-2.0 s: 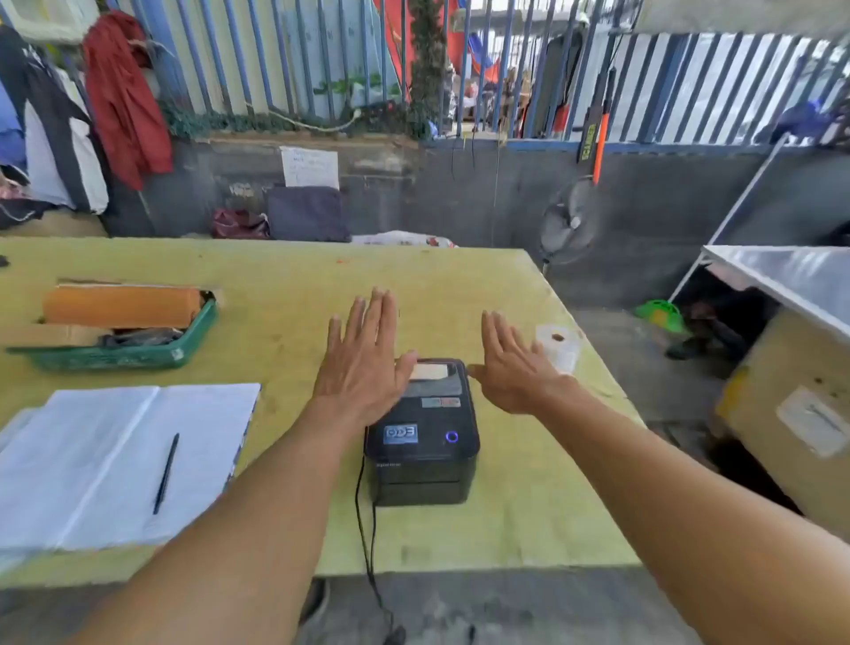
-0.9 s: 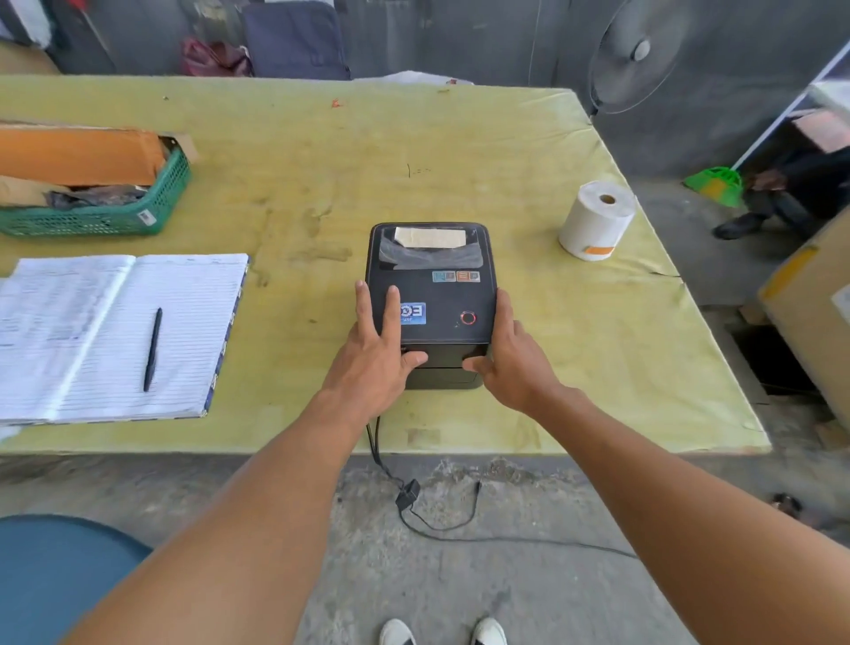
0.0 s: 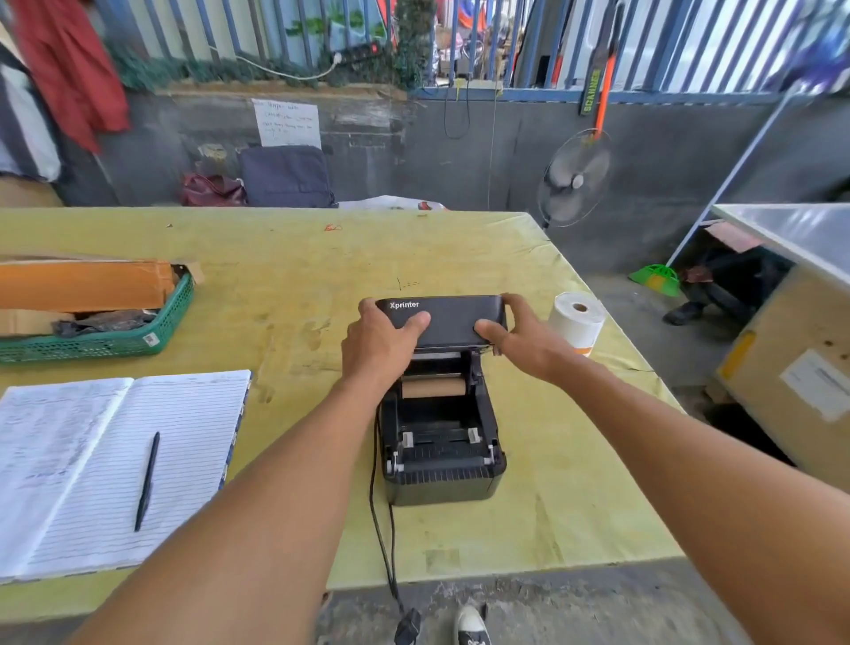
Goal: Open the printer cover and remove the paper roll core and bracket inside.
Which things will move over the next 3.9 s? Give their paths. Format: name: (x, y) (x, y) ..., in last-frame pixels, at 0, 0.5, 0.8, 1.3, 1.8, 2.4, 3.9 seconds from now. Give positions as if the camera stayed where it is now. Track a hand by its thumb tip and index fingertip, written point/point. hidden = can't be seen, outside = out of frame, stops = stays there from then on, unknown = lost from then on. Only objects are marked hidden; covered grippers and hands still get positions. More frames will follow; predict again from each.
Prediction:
black printer cover: (441, 323) (433, 284) stops
brown cardboard core: (433, 387) (433, 387) (433, 387) (433, 387) (434, 386) (435, 341) (579, 421)
black spindle rod: hidden hidden hidden hidden (468, 380) (474, 338) (630, 413)
black bracket end plate: hidden hidden hidden hidden (466, 381) (472, 342) (650, 435)
black bracket end plate: hidden hidden hidden hidden (401, 384) (399, 344) (550, 423)
left hand: (424, 312)/(379, 308) (396, 258)/(390, 292) (397, 250)/(385, 287) (384, 267)/(365, 295) (408, 391)/(394, 363) (403, 322)/(404, 340) (578, 411)/(551, 411)
right hand: (481, 320)/(500, 298) (471, 252)/(474, 268) (468, 246)/(469, 274) (499, 265)/(496, 283) (463, 396)/(467, 362) (468, 326)/(468, 334) (635, 447)/(652, 450)

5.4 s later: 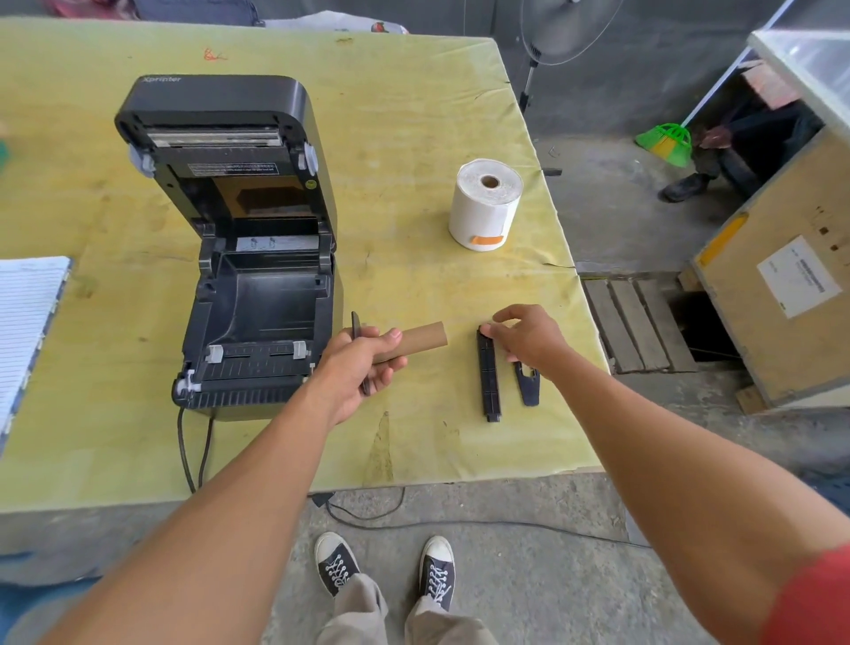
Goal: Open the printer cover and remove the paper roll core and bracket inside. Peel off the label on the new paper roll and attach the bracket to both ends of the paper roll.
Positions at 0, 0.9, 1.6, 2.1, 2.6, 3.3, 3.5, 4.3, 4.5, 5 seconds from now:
brown cardboard core: (406, 342) (479, 333) (452, 368) stops
black bracket end plate: (360, 351) (397, 339) (405, 357) (397, 373) stops
white paper roll: (485, 205) (485, 205) (485, 205) (485, 205) (485, 205) (493, 199) (495, 191) (426, 207) (415, 216) (435, 229)
small orange and white sticker: (486, 239) (486, 239) (486, 239) (486, 239) (486, 239) (493, 237) (518, 194) (455, 185) (446, 196) (465, 190)
left hand: (401, 334)/(379, 330) (405, 324)/(406, 329) (387, 361)/(383, 351) (374, 324)/(379, 306) (447, 201)/(454, 185) (510, 216)/(486, 198) (509, 160)/(482, 183) (412, 163)/(412, 195) (401, 168)/(401, 206) (415, 189)/(414, 214)
right hand: (482, 324)/(495, 325) (480, 296)/(484, 304) (453, 345)/(454, 337) (460, 317)/(478, 303) (531, 240)/(533, 228) (508, 249)/(513, 225) (514, 200)/(523, 185) (440, 203)/(448, 170) (438, 199)/(437, 185) (476, 171)/(468, 175)

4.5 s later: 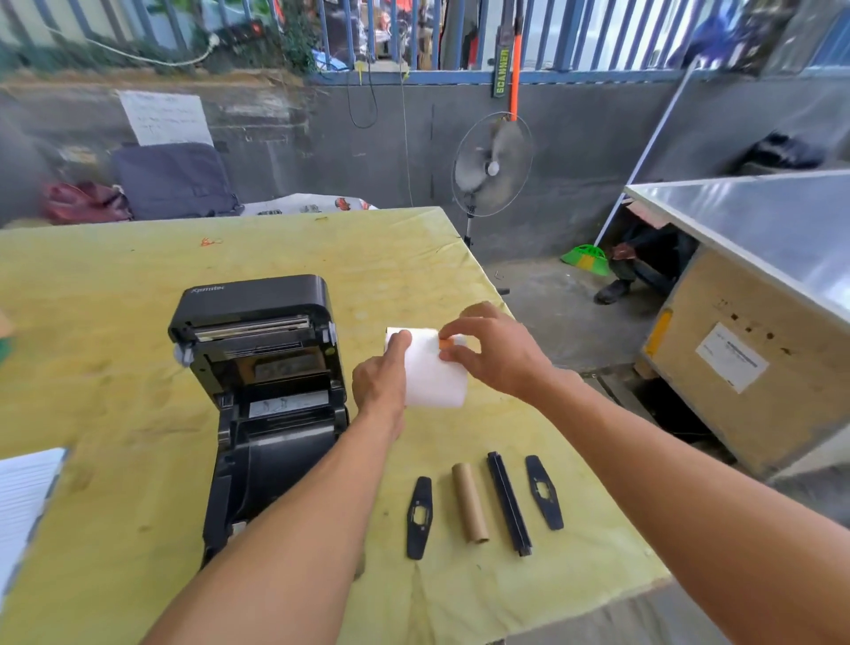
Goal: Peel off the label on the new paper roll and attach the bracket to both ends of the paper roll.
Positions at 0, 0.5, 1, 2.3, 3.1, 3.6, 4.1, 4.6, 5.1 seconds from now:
black spindle rod: (509, 503) (509, 503) (509, 503) (509, 503) (509, 503) (510, 504) (516, 347) (494, 310) (473, 311)
white paper roll: (426, 367) (440, 372) (446, 368) (434, 361) (434, 390) (437, 413) (425, 381) (431, 328) (426, 322)
small orange and white sticker: (446, 346) (459, 336) (483, 307) hidden hidden (488, 386) stops
left hand: (413, 332)/(412, 360) (420, 343)/(420, 363) (430, 340)/(426, 364) (414, 334)/(416, 353) (408, 359)/(413, 382) (410, 390)/(414, 404) (399, 350)/(397, 369) (398, 298)/(404, 321) (394, 289)/(398, 313)
right hand: (443, 351)/(440, 339) (468, 324)/(461, 326) (493, 302)/(487, 312) (442, 355)/(445, 368) (481, 342)/(462, 384) (501, 477)/(508, 465) (534, 335)/(543, 338) (497, 304)/(501, 302) (480, 310)/(473, 307)

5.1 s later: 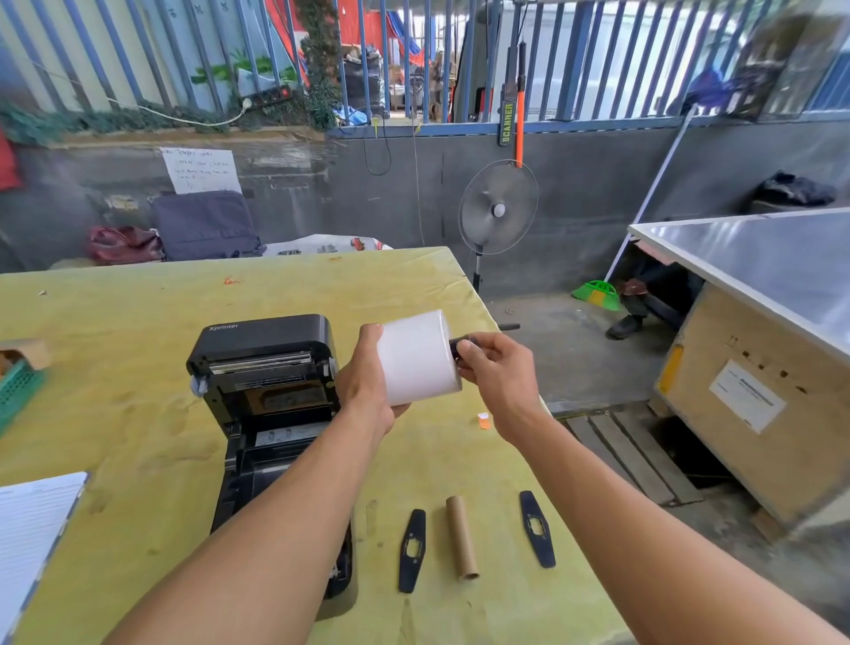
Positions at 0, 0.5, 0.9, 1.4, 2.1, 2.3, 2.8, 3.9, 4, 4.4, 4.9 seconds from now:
black spindle rod: (458, 348) (463, 361) (471, 376) (475, 405) (466, 391) (467, 390) hidden (445, 393) (444, 397) (431, 386) (425, 378)
black bracket end plate: (537, 528) (537, 528) (537, 528) (534, 525) (465, 383) (465, 389) (468, 387) hidden hidden (516, 355) (511, 343)
black bracket end plate: (412, 549) (412, 549) (412, 549) (412, 549) (412, 549) (412, 549) (412, 549) (419, 529) (418, 527) (421, 380) (425, 376)
white paper roll: (416, 358) (425, 370) (430, 388) (436, 417) (428, 400) (423, 396) (431, 390) (491, 391) (491, 393) (476, 383) (471, 373)
left hand: (387, 328)/(391, 349) (395, 339)/(398, 360) (399, 362)/(402, 379) (406, 389)/(408, 405) (400, 371)/(403, 392) (398, 366)/(398, 386) (407, 356)/(408, 378) (418, 539)/(407, 523) (413, 530)/(409, 532) (415, 381)/(433, 400) (416, 385)/(425, 369)
right hand: (465, 347)/(459, 345) (468, 360)/(456, 356) (508, 400)/(503, 415) (533, 506)/(539, 507) (484, 395)/(472, 407) (490, 398)/(463, 385) (471, 385)/(469, 383) (507, 361)/(510, 384) (504, 364)/(508, 387) (491, 353)/(501, 377) (486, 342)/(496, 366)

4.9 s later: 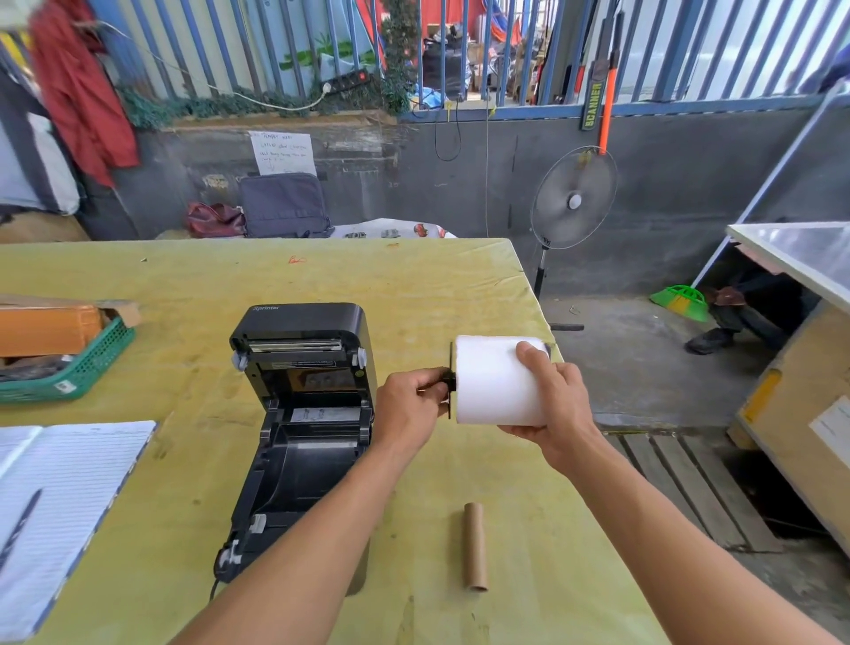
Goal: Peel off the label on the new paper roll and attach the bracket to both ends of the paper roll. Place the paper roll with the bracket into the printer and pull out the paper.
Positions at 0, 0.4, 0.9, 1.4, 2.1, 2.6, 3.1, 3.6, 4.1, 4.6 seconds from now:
black bracket end plate: (549, 354) (542, 348) (522, 337) (456, 388) hidden hidden hidden hidden hidden hidden
black bracket end plate: (452, 378) (450, 374) (431, 358) (363, 380) hidden hidden hidden hidden hidden hidden
white paper roll: (501, 380) (495, 373) (477, 362) (410, 383) (275, 435) (291, 438) (300, 443) stops
left hand: (440, 387)/(452, 370) (449, 358)/(470, 369) (455, 362)/(462, 369) (385, 377)/(394, 395) (252, 431)/(251, 460) (268, 438)/(278, 440) (275, 449)/(280, 455) (278, 449)/(283, 447) (278, 449)/(280, 465) (281, 459)/(278, 459)
right hand: (518, 350)/(530, 376) (513, 344)/(525, 373) (515, 340)/(512, 353) (438, 367)/(445, 398) (283, 444)/(304, 434) (300, 446)/(317, 432) (308, 450)/(331, 434) (308, 458)/(327, 445) (309, 449)/(328, 432) (305, 460)/(348, 431)

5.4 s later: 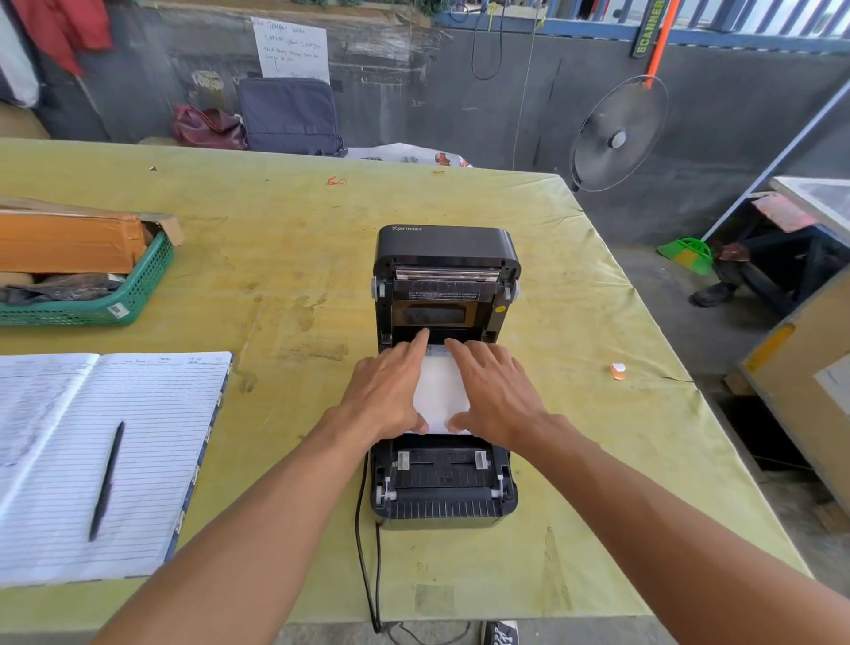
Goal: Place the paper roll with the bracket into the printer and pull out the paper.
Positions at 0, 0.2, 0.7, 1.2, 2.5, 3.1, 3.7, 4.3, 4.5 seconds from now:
left hand: (429, 430)/(423, 324) (428, 434)/(428, 341) (426, 424)/(423, 391) (405, 435)/(416, 401) (400, 454)/(417, 453) (405, 456)/(413, 471) (410, 462)/(420, 471) (418, 503)/(419, 503) (422, 502)/(421, 496)
right hand: (449, 423)/(450, 337) (446, 414)/(445, 351) (453, 433)/(462, 395) (464, 426)/(467, 407) (473, 461)/(474, 464) (481, 469)/(480, 472) (480, 465)/(468, 468) (488, 478)/(471, 485) (496, 483)/(478, 492)

